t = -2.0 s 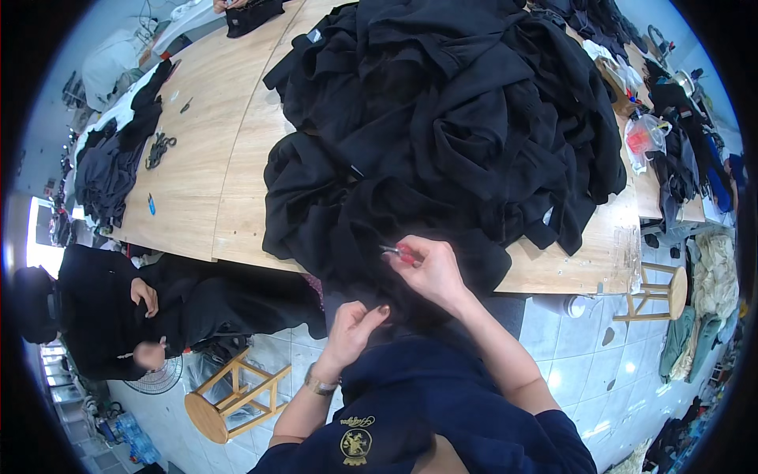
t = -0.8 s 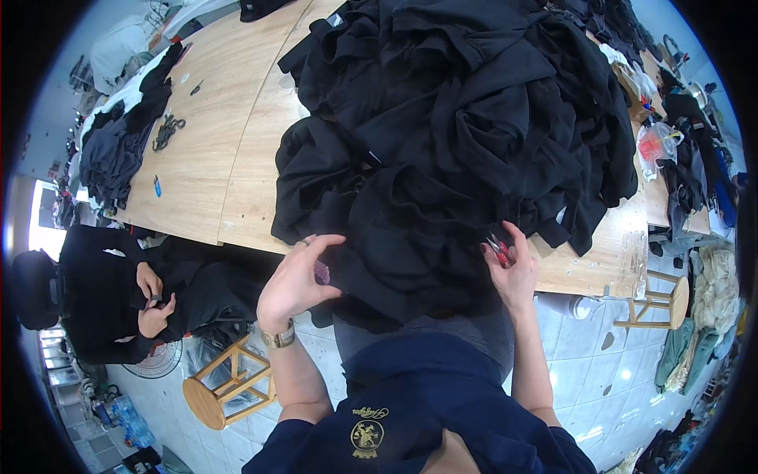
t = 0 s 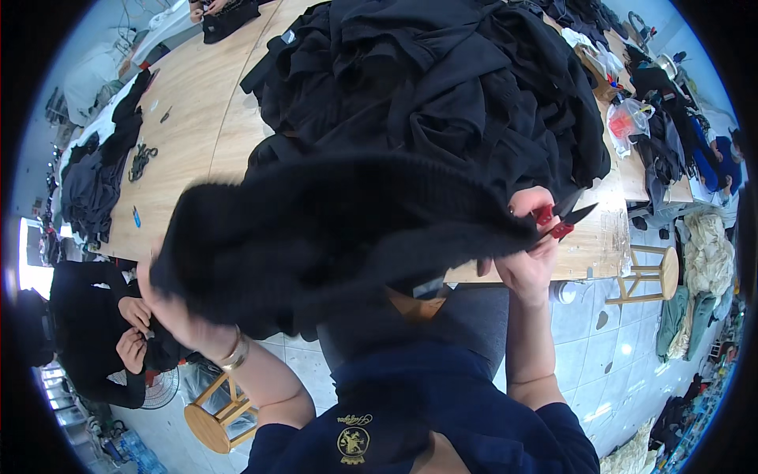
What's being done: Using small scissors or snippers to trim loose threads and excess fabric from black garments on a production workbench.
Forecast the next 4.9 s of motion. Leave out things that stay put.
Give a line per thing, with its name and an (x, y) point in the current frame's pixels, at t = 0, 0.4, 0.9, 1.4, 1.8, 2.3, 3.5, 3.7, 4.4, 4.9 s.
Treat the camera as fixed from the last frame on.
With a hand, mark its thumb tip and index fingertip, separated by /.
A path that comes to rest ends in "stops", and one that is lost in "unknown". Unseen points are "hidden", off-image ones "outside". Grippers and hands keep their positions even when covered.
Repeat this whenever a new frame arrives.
red-handled thread snips: (565, 225) (512, 245) (466, 261) (432, 274) (463, 268) (439, 255) (481, 246) (489, 244) (488, 251) (468, 268)
black garment: (349, 243) (368, 285) (383, 280) (365, 263) (368, 259) (370, 253) (372, 256) (381, 256) (382, 256) (381, 248)
left hand: (166, 280)/(150, 253) (323, 243)/(323, 231) (347, 237)/(346, 230) (394, 263)/(398, 274) (367, 233)/(390, 242) (388, 239)/(403, 241) (374, 227)/(386, 220) (387, 215)/(396, 197) (433, 279)/(429, 288) (418, 260)/(431, 264)
right hand: (486, 252)/(503, 213) (421, 324)/(432, 329) (437, 270)/(445, 247) (414, 273)/(421, 263) (441, 269)/(449, 258) (425, 265)/(445, 262) (450, 264)/(475, 253) (457, 262)/(475, 261) (456, 258)/(475, 263) (462, 275)/(477, 276)

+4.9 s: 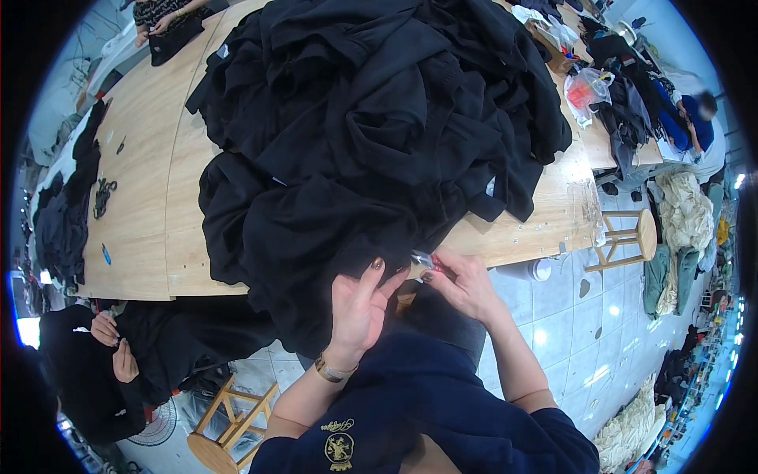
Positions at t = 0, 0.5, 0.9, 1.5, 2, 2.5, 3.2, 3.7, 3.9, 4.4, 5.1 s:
red-handled thread snips: (431, 263) (423, 268) (467, 225) (421, 271) (455, 259) (457, 258) (392, 270) (438, 224) (412, 245) (422, 227) (399, 271)
black garment: (338, 255) (337, 255) (339, 266) (339, 269) (342, 269) (344, 270) (335, 269) (344, 267) (342, 265) (338, 262) (336, 265)
left hand: (376, 263)/(389, 265) (385, 268)/(396, 265) (445, 353)/(442, 317) (392, 294)/(390, 282) (349, 263)/(349, 263) (308, 215)/(305, 204) (346, 250)/(337, 249) (363, 291)/(357, 279) (345, 271)/(350, 275) (342, 265)/(341, 289) (348, 266)/(338, 232)
right hand: (425, 271)/(442, 269) (418, 278)/(441, 274) (456, 229)/(461, 238) (409, 283)/(423, 286) (422, 263)/(439, 277) (429, 267)/(442, 277) (393, 273)/(400, 265) (405, 249)/(430, 252) (398, 247)/(408, 250) (386, 241)/(411, 252) (376, 264)/(385, 270)

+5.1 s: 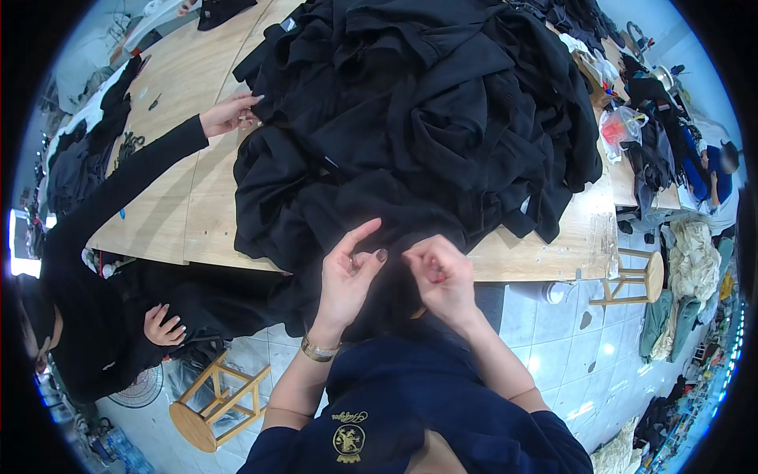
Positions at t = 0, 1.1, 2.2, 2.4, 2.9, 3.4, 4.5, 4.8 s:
red-handled thread snips: (435, 270) (422, 277) (445, 231) (446, 238) (425, 294) (407, 291) (491, 247) (468, 236)
black garment: (373, 255) (380, 253) (380, 259) (378, 258) (381, 258) (379, 257) (379, 257) (365, 285)
left hand: (386, 258)/(379, 223) (391, 258)/(373, 227) (384, 268)/(376, 260) (385, 270)/(373, 289) (380, 260)/(377, 276) (374, 258)/(377, 269) (333, 216)/(338, 202) (406, 341)/(398, 331)
right hand: (413, 260)/(422, 267) (412, 283)/(434, 285) (417, 235)/(430, 245) (416, 247)/(432, 254) (400, 300)/(412, 289) (401, 301)/(421, 295) (463, 249)/(477, 255) (442, 244)/(455, 243)

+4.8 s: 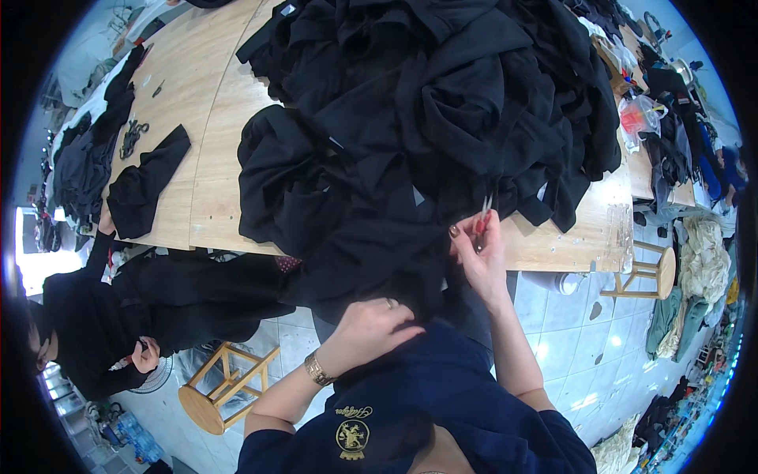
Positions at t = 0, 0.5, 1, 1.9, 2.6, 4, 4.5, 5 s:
red-handled thread snips: (482, 222) (494, 225) (479, 243) (460, 226) (421, 253) (412, 244) (444, 210) (443, 211)
black garment: (373, 270) (388, 278) (358, 261) (361, 269) (377, 277) (378, 276) (380, 274) (381, 269)
left hand: (414, 329)/(406, 318) (411, 275)/(400, 261) (246, 225)/(242, 225) (354, 265)/(367, 248) (344, 246)/(360, 240) (344, 248)/(362, 247) (355, 246)/(336, 216) (358, 227)/(353, 230)
right hand: (455, 229)/(468, 229) (466, 235)/(476, 230) (454, 254)/(467, 244) (431, 233)/(447, 240) (411, 265)/(434, 261) (400, 256)/(421, 247) (414, 229)/(432, 228) (413, 227)/(431, 223)

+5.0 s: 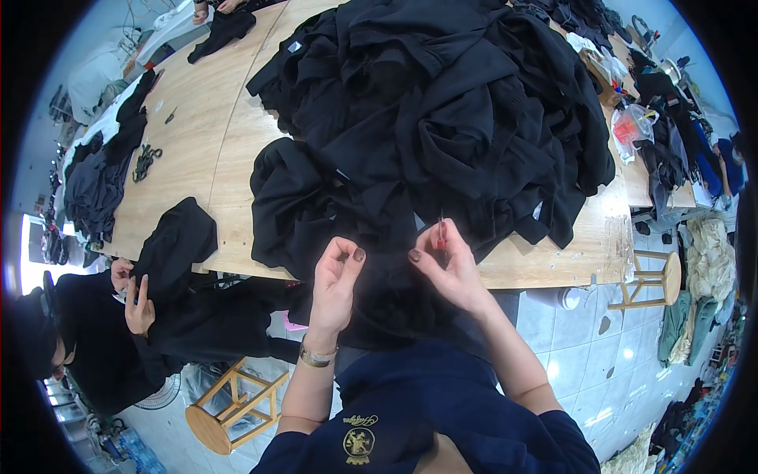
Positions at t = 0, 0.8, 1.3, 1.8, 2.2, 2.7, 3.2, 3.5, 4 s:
red-handled thread snips: (442, 235) (447, 229) (433, 265) (422, 267) (430, 260) (420, 264) (419, 265) (417, 264) (434, 255)
left hand: (363, 252)/(358, 255) (371, 249)/(367, 255) (371, 247)/(368, 250) (377, 249)/(374, 255) (365, 242)/(367, 246) stops
right hand: (414, 251)/(431, 247) (419, 248)/(417, 247) (422, 281)/(444, 269) (416, 285)/(436, 268) (421, 275)/(442, 264) (410, 277)/(436, 266) (409, 279)/(437, 270) (407, 278)/(436, 269) (418, 267)/(444, 263)

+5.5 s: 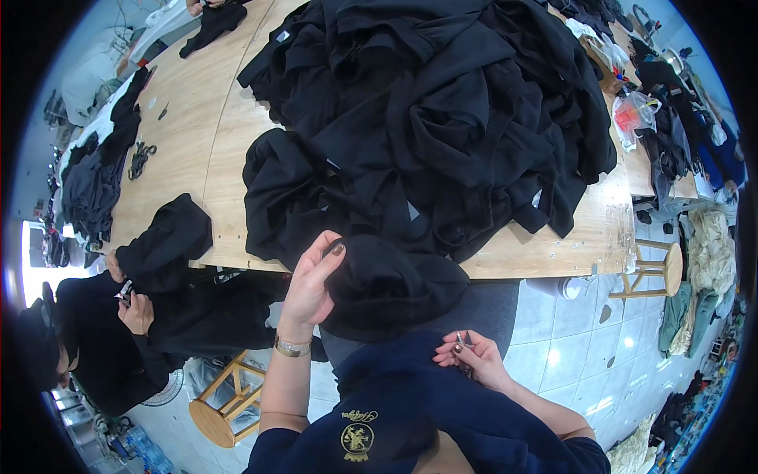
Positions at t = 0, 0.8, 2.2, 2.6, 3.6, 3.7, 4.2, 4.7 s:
red-handled thread snips: (461, 345) (424, 235) (404, 251) stops
left hand: (342, 249)/(341, 248) (358, 241)/(357, 243) (359, 241)/(361, 245) (356, 239)/(357, 241) stops
right hand: (456, 343)/(447, 336) (420, 252)/(418, 212) (412, 262)/(425, 246) stops

